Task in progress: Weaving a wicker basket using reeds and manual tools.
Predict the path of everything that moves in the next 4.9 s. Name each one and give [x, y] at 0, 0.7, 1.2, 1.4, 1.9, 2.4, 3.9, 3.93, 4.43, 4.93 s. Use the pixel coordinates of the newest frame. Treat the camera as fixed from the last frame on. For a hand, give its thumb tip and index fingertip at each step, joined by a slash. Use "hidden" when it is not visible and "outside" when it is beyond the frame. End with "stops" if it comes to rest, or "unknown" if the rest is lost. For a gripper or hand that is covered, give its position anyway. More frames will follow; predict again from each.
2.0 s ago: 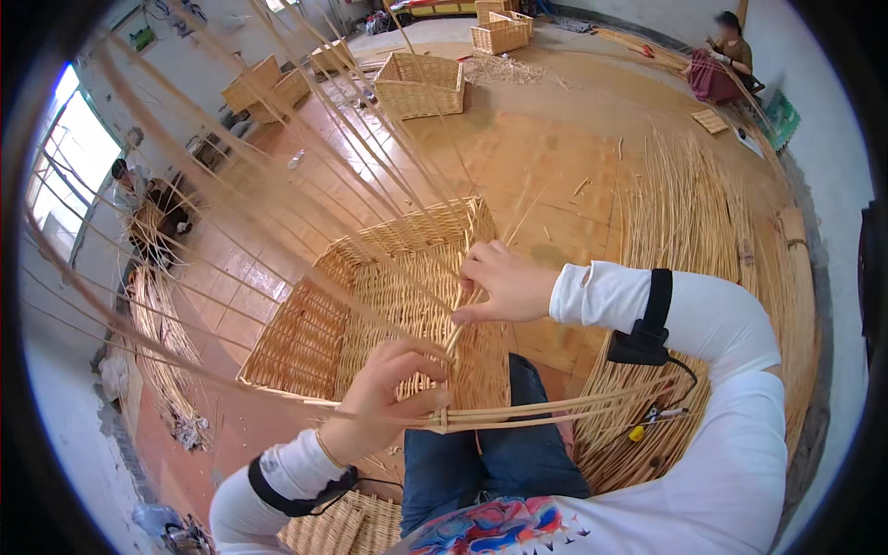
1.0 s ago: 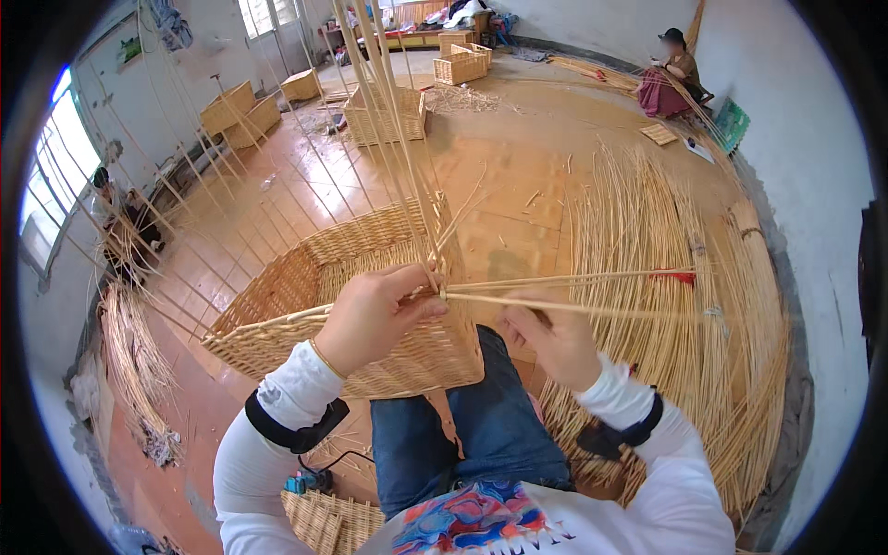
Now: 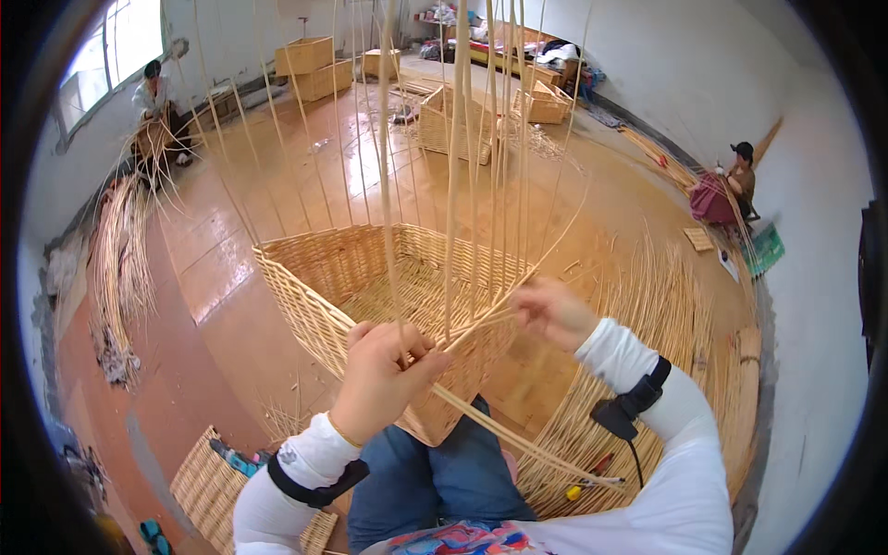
unfinished wicker basket: [395, 308] [445, 300] [449, 306] [462, 314] [441, 334] [458, 281] [419, 333] [423, 331] [440, 319] [462, 300]
left hand: [437, 360]/[426, 358] [439, 350]/[422, 359] [439, 340]/[422, 348] [452, 341]/[438, 346] [466, 422]/[483, 383] [471, 405]/[491, 371] [512, 374]/[494, 371] [510, 371]/[492, 371] [500, 373]/[481, 380] [501, 374]/[485, 373]
right hand: [513, 286]/[509, 287] [526, 181]/[512, 165] [474, 298]/[474, 297] [488, 287]/[485, 288] [515, 317]/[509, 293] [467, 269]/[467, 266] [523, 324]/[524, 313] [521, 322]/[525, 307] [515, 219]/[490, 213] [543, 261]/[544, 256]

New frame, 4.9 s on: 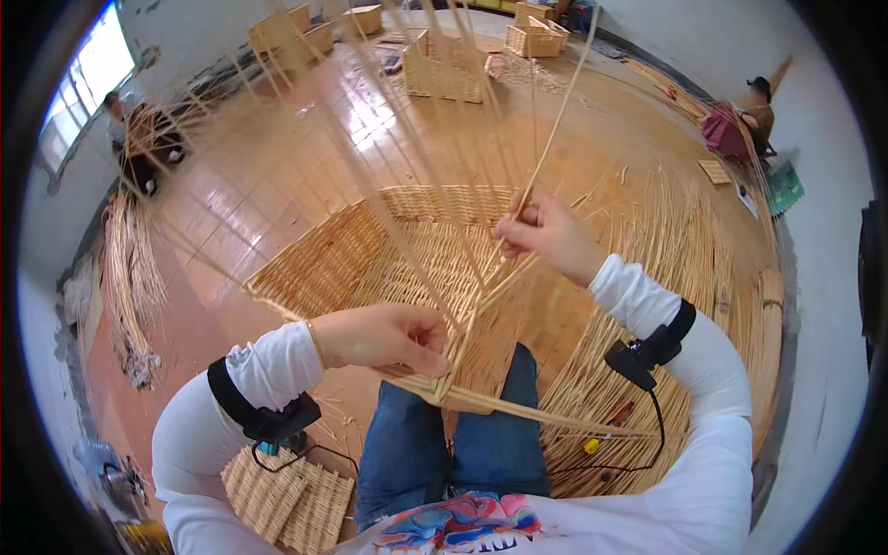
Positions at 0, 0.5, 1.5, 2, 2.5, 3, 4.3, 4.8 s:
unfinished wicker basket: [402, 280] [422, 274] [402, 294] [406, 297] [410, 297] [401, 297] [413, 304] [390, 305]
left hand: [448, 366]/[433, 362] [454, 344]/[478, 330] [469, 377]/[476, 348] [469, 378]/[476, 347] [514, 344]/[496, 317] [503, 333]/[484, 324] [398, 352]/[384, 344] [424, 420]/[388, 412]
right hand: [503, 222]/[508, 213] [506, 253]/[527, 245] [503, 364]/[523, 347] [581, 291]/[575, 285] [545, 249]/[543, 222] [448, 218]/[409, 132] [482, 281]/[491, 274] [461, 365]/[442, 343]

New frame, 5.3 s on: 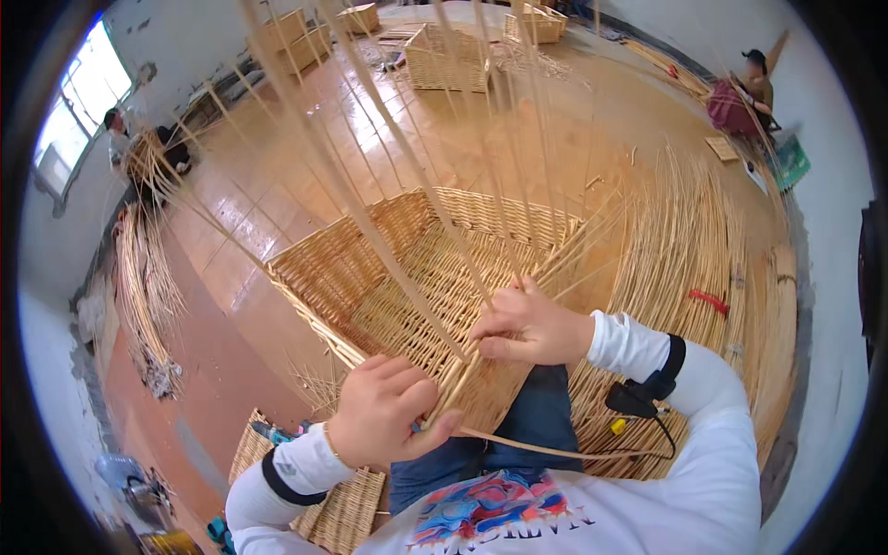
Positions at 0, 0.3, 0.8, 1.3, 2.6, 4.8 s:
unfinished wicker basket: [419, 294] [450, 315] [474, 311] [460, 338] [440, 318] [520, 314]
left hand: [450, 407]/[412, 405] [497, 334]/[507, 315] [380, 229]/[397, 221] unknown
right hand: [485, 355]/[477, 341] [479, 359]/[470, 347] [479, 345]/[471, 335] [501, 348]/[487, 325] [544, 340]/[517, 318] unknown

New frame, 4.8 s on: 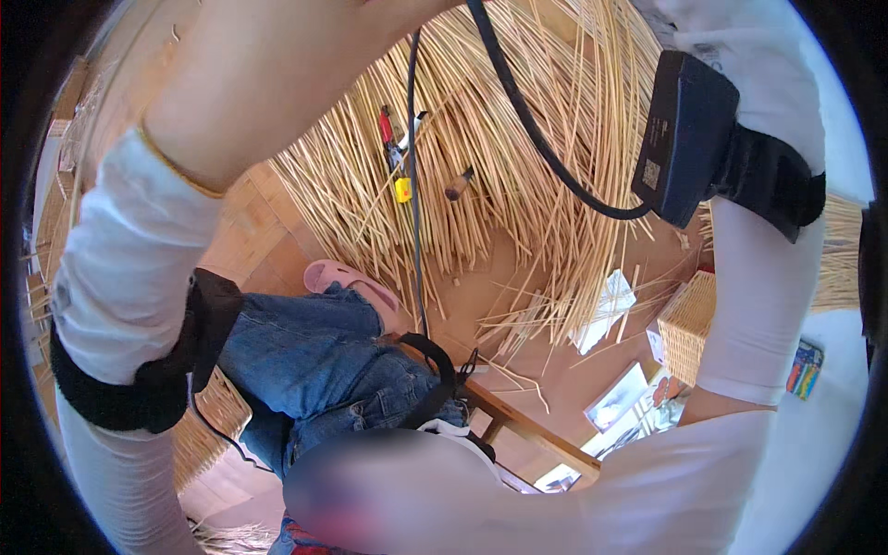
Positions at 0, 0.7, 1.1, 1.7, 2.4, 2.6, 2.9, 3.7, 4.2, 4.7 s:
unfinished wicker basket: [205, 430] [205, 430] [205, 430] [205, 430] [205, 430] [205, 430] [205, 430] [173, 529] [184, 487] [174, 435]
left hand: outside [309, 259]/[338, 207] [280, 435]/[282, 406] [223, 433]/[215, 407] [259, 508]/[262, 499] [270, 513]/[273, 508] [276, 522]/[282, 523] outside/[474, 550] [431, 533]/[453, 529] outside

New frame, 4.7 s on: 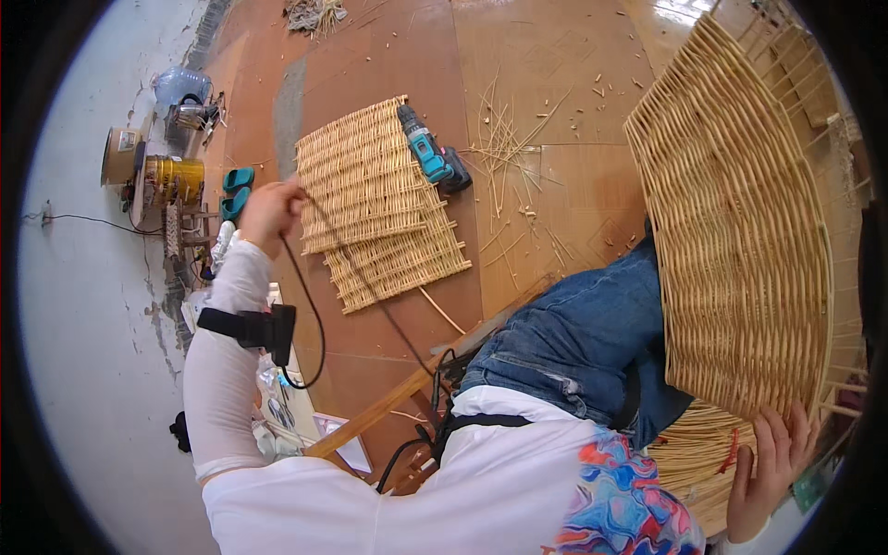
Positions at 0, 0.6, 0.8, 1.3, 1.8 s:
left hand: [294, 175]/[299, 196] [178, 99]/[191, 104] [229, 102]/[247, 109] [278, 84]/[331, 90] [321, 44]/[353, 54]

